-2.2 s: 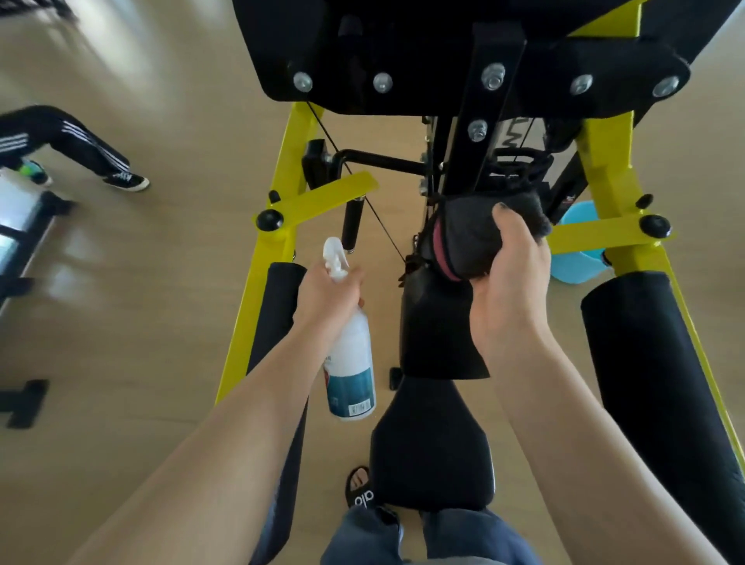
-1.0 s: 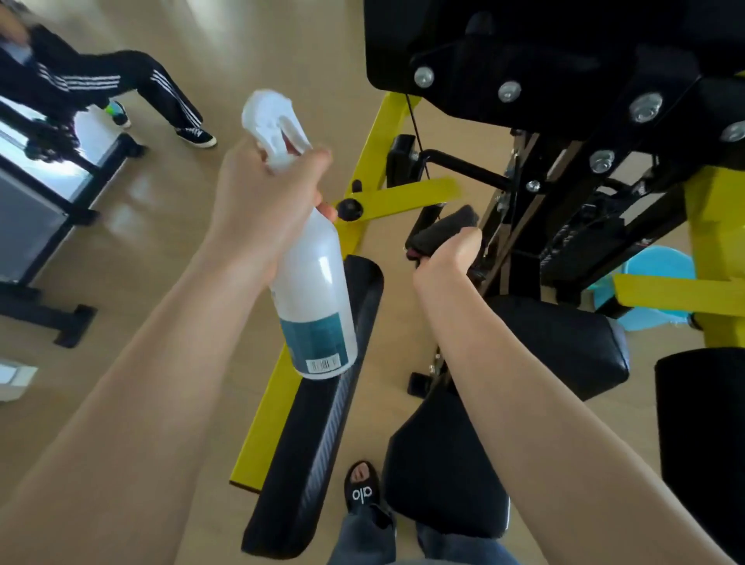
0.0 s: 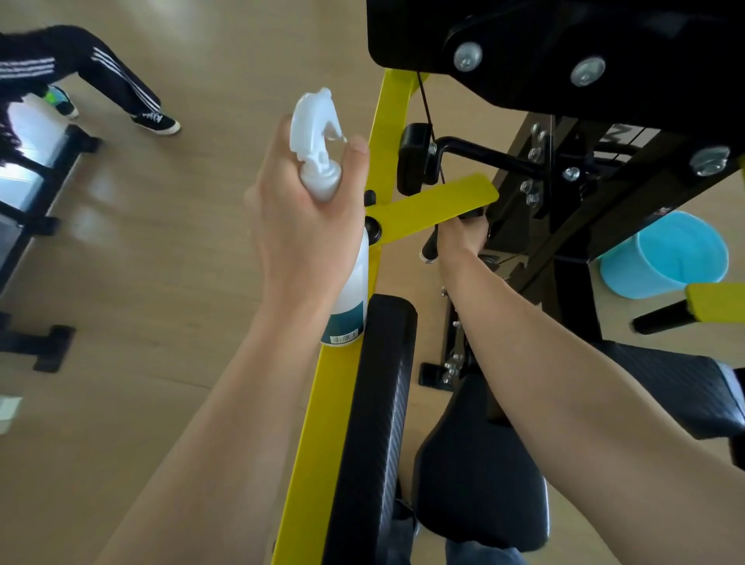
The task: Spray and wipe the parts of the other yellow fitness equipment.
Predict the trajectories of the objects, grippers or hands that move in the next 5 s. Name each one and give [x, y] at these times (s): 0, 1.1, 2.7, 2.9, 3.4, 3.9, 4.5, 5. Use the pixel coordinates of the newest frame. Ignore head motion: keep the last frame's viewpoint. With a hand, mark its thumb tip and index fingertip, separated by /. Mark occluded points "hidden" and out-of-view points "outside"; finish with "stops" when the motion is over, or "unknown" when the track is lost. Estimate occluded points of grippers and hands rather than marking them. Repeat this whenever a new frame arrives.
white spray bottle with teal label: [338, 239] [336, 243] [336, 247] [351, 259] [479, 400] outside outside outside
dark grey and pink cleaning cloth: [456, 221] [464, 223] [441, 272] [436, 275] [629, 261] outside outside outside
left hand: [351, 134]/[331, 132] [345, 136]/[328, 149] [334, 141]/[314, 144] [365, 154]/[343, 141] [642, 279]/[540, 302] [675, 481]/[618, 463] [653, 496]/[628, 508] [634, 515]/[598, 516]
right hand: [440, 205]/[446, 204] [454, 205]/[468, 193] [436, 250]/[443, 257] [444, 246]/[447, 260] [697, 239]/[626, 218] outside outside outside

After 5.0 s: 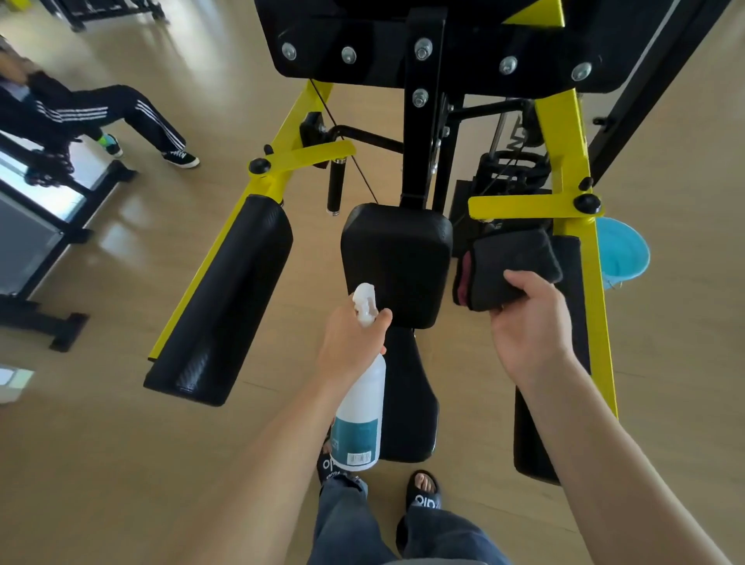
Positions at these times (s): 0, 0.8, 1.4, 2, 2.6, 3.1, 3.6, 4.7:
white spray bottle with teal label: [361, 384] [295, 314] [310, 293] [323, 288] [321, 289] [322, 287] [324, 286] [294, 284]
dark grey and pink cleaning cloth: [506, 268] [372, 221] [416, 222] [390, 215] [439, 228] [448, 299] [450, 313] [391, 235]
left hand: [382, 306]/[371, 319] [308, 244]/[304, 257] [336, 229]/[334, 230] [345, 226]/[343, 232] [345, 225]/[342, 235] [346, 227]/[336, 245] [345, 226]/[339, 240] [320, 223]/[329, 219]
right hand: [503, 276]/[513, 255] [341, 236]/[351, 195] [400, 247]/[403, 208] [363, 224]/[363, 198] [448, 234]/[455, 216] [445, 289]/[430, 284] [443, 306]/[428, 312] [397, 239]/[395, 241]

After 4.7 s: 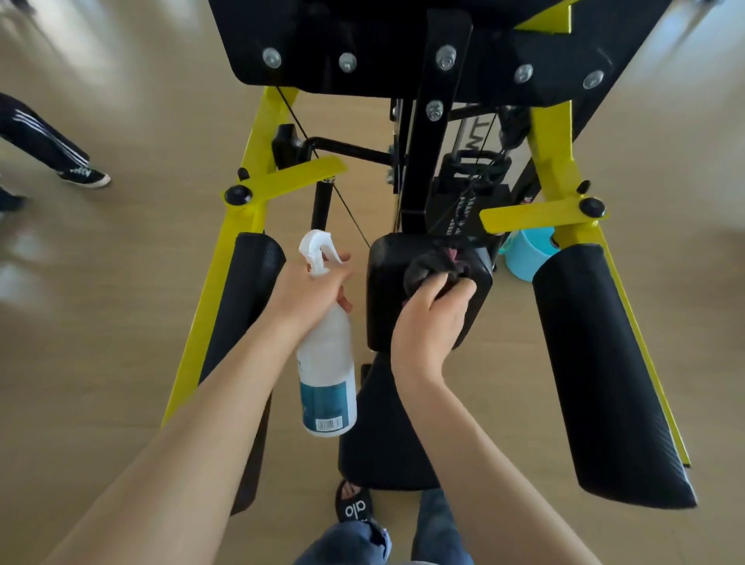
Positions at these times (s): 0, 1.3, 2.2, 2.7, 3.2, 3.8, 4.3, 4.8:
white spray bottle with teal label: [325, 340] [326, 339] [366, 323] [361, 323] [305, 373] [308, 415] [264, 428] [283, 437]
dark grey and pink cleaning cloth: [436, 270] [375, 299] [482, 326] [429, 337] [421, 255] [398, 353] [390, 286] [395, 289]
left hand: [348, 264]/[353, 257] [347, 263]/[349, 271] [390, 251]/[382, 244] [390, 252]/[381, 250] [328, 296]/[334, 288] [319, 328]/[324, 339] [271, 328]/[267, 348] [271, 335]/[265, 360]
right hand: [447, 274]/[440, 275] [428, 299]/[388, 296] [475, 335]/[459, 331] [438, 327]/[424, 323] [423, 261]/[432, 277] [397, 381]/[392, 364] [399, 297]/[368, 285] [417, 275]/[376, 267]

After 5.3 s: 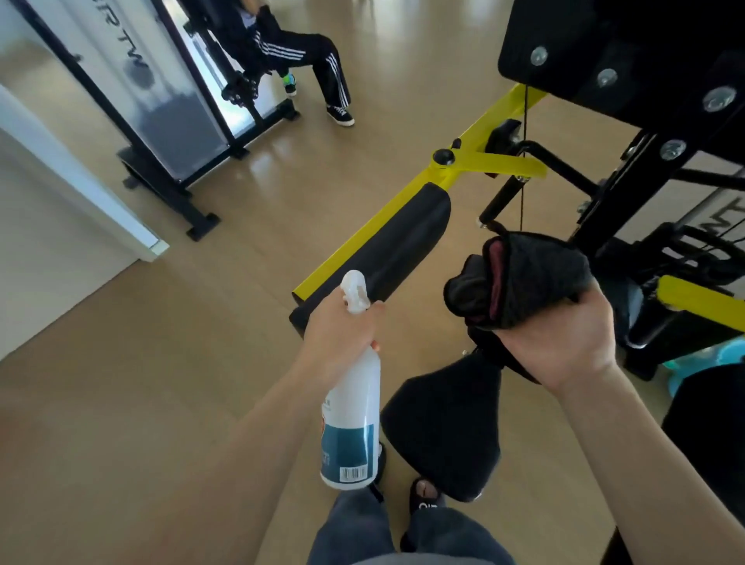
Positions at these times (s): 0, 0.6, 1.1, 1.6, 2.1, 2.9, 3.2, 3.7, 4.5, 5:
white spray bottle with teal label: [353, 384] [288, 458] [277, 391] [300, 381] [294, 380] [298, 379] [298, 380] [300, 381] [299, 380] [269, 380]
dark grey and pink cleaning cloth: [516, 280] [416, 284] [328, 305] [410, 216] [395, 231] [415, 190] [434, 176] [429, 260] [362, 329] [360, 304]
left hand: [373, 299]/[365, 310] [298, 363]/[292, 377] [284, 310]/[287, 332] [303, 304]/[297, 325] [303, 308]/[301, 333] [304, 306]/[303, 327] [303, 306]/[301, 323] [302, 305]/[301, 324] [304, 308]/[305, 323] [299, 308]/[299, 322]
right hand: [565, 270]/[515, 259] [441, 256]/[416, 250] [309, 325]/[303, 297] [389, 227]/[391, 221] [388, 241]/[379, 228] [414, 188]/[412, 192] [442, 175]/[436, 185] [385, 243]/[398, 247] [343, 315]/[358, 314] [350, 311]/[363, 301]

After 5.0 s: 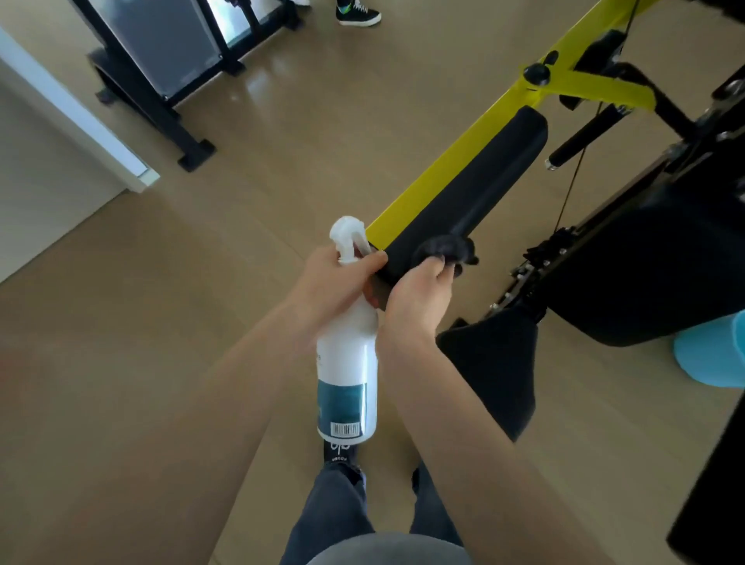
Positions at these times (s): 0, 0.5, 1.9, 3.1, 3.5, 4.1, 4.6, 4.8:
white spray bottle with teal label: [347, 338] [281, 345] [425, 464] [427, 387] [418, 338] stops
dark grey and pink cleaning cloth: [442, 254] [390, 260] [569, 483] [561, 414] [488, 359] [487, 326] [481, 349] [483, 336]
left hand: [381, 255]/[379, 272] [321, 274]/[310, 290] [490, 419]/[474, 413] [461, 349]/[450, 353] [432, 324]/[423, 331] [439, 324]/[429, 328] stops
right hand: [436, 262]/[442, 250] [392, 296]/[363, 270] [608, 503]/[587, 466] [572, 404]/[576, 431] [482, 355]/[483, 346] [483, 331]/[480, 313] [465, 357]/[464, 337] [474, 344]/[467, 327]

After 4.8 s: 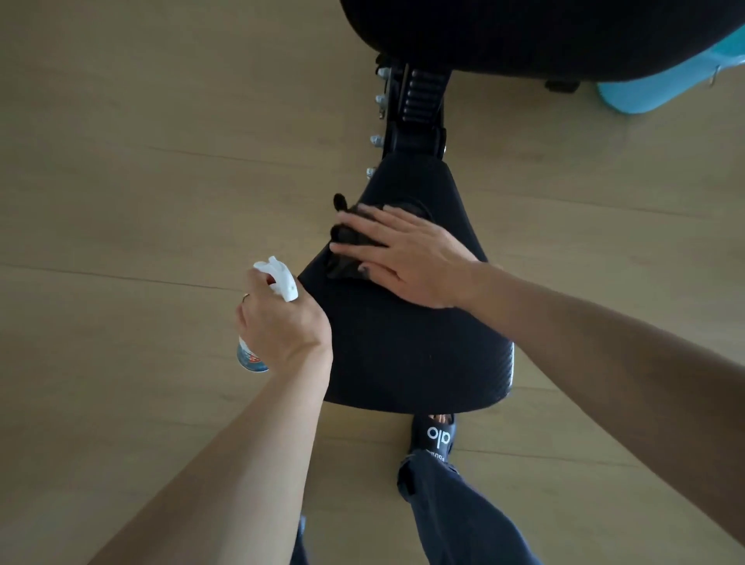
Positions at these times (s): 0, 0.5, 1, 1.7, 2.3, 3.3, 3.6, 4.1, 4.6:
white spray bottle with teal label: [263, 317] [264, 319] [265, 318] [265, 316] [270, 314] [270, 312] [269, 316] [241, 351] [282, 397]
dark grey and pink cleaning cloth: [370, 239] [370, 196] [378, 280] [434, 294] [417, 168] [470, 335] [444, 268] [315, 292] [408, 395]
left hand: [277, 272]/[276, 280] [278, 280]/[274, 280] [276, 271]/[275, 273] [273, 275]/[275, 273] [278, 279]/[276, 272] [275, 275]/[281, 270] [267, 272]/[289, 269] [223, 290]/[232, 316] [259, 345]/[273, 362]
right hand: [363, 264]/[336, 240] [352, 204]/[346, 182] [371, 305]/[344, 275] [418, 311]/[425, 271] [413, 173]/[422, 144] [460, 356]/[482, 323] [421, 265]/[458, 243] [289, 317]/[291, 277] [425, 409]/[376, 399]

